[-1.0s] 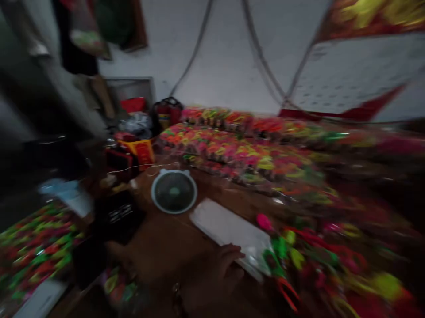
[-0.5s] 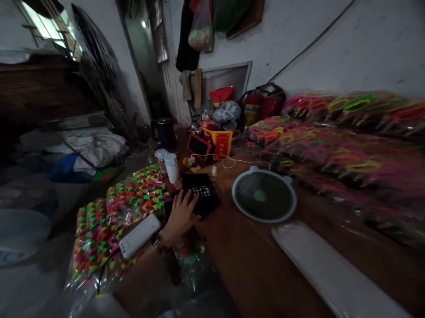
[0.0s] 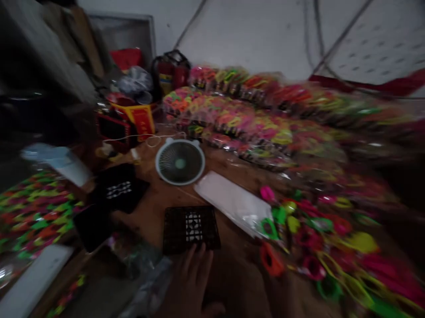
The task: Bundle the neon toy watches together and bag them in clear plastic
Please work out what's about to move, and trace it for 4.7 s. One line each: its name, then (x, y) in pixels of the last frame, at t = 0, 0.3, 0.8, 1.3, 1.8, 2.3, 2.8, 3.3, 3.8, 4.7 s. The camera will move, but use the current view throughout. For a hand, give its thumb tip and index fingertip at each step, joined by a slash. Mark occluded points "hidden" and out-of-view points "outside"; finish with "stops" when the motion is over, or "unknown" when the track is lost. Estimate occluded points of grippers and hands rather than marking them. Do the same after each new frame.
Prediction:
black plastic grid rack: (192, 229) (230, 266) (242, 259) (248, 263) (243, 261) (242, 263) (240, 263) (236, 257) (247, 261) (246, 259)
orange toy watch: (268, 233) (258, 224) (244, 222) (225, 223) (224, 222) (223, 223) (224, 222) (227, 219) stops
green toy watch: (268, 229) (268, 229) (268, 229) (268, 229) (280, 230) (227, 246) (211, 238) (216, 239) (223, 240) (223, 240)
green toy watch: (280, 216) (280, 216) (280, 216) (280, 216) (280, 216) (280, 216) (280, 216) (285, 251) (218, 264) (207, 258)
left hand: (216, 293)/(208, 249) (221, 296)/(233, 278) (220, 275)/(238, 269) (222, 270)/(239, 259) (213, 230)/(216, 217) (213, 229)/(213, 228) (208, 228)/(211, 230) (213, 244)/(213, 239) (217, 243)/(217, 243) (211, 242)/(212, 238)

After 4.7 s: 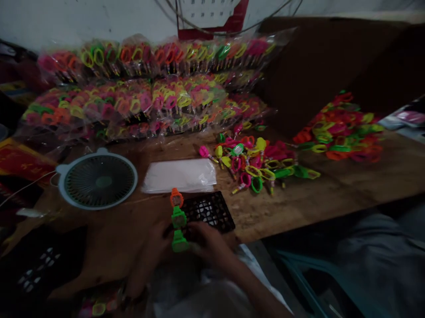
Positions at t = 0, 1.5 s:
pink toy watch: (245, 180) (180, 190)
left hand: (175, 227)/(177, 221) (180, 193)/(177, 176)
right hand: (196, 233)/(191, 220) (183, 202)/(179, 200)

